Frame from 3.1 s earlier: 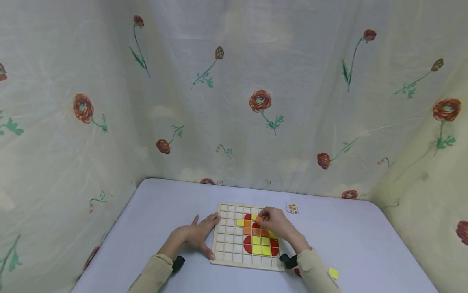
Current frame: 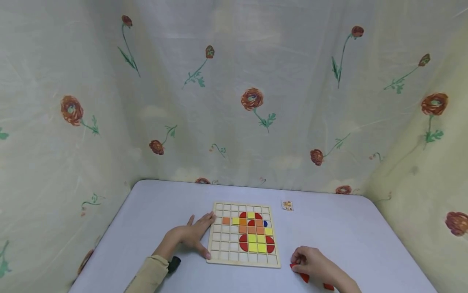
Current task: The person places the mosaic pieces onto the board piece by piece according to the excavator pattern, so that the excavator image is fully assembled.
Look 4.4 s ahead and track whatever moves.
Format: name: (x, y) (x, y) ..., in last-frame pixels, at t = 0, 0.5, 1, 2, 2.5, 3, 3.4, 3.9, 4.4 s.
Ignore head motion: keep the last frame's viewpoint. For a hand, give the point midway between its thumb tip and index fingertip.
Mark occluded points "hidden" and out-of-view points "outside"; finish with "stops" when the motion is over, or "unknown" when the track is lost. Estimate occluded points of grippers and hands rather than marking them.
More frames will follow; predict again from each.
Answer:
red quarter-circle tile: (293, 265) (298, 261) (293, 256) (222, 221) (218, 220) stops
right hand: (292, 257) (295, 247) (293, 249) (227, 215) (223, 215) (232, 217) (280, 240) (320, 258) (325, 261)

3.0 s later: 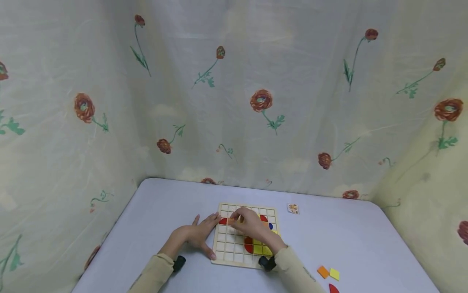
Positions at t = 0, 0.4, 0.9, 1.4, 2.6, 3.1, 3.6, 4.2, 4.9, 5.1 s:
orange square tile: (323, 272) (323, 272) (323, 272) (323, 272) (303, 254) (240, 234) (222, 230) stops
right hand: (237, 218) (285, 243) (326, 263) (331, 266) (301, 249) (244, 230) (228, 225) (229, 223) (288, 253) (310, 258)

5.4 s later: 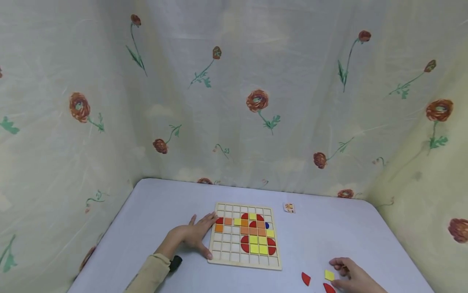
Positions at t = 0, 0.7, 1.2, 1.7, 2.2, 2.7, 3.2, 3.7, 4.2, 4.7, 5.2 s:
yellow square tile: (329, 275) (316, 261) (249, 240) (217, 236) stops
red quarter-circle tile: (306, 279) (306, 279) (306, 279) (306, 279) (306, 279) (306, 279) (304, 277) (302, 274) (259, 259) (218, 246) (216, 244)
right hand: (328, 264) (312, 255) (251, 235) (222, 232) (222, 231) (232, 235) (292, 263) (302, 268) (261, 253) (222, 241) (221, 239)

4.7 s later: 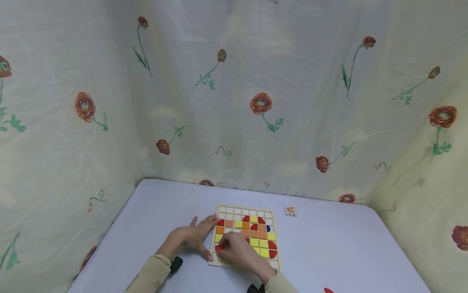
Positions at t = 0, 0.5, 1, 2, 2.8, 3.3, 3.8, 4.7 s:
red quarter-circle tile: (328, 291) (328, 291) (328, 291) hidden hidden (320, 288) (273, 264) (227, 248)
right hand: (223, 243) (222, 241) (233, 244) (321, 281) (321, 277) (316, 281) (272, 258) (230, 241)

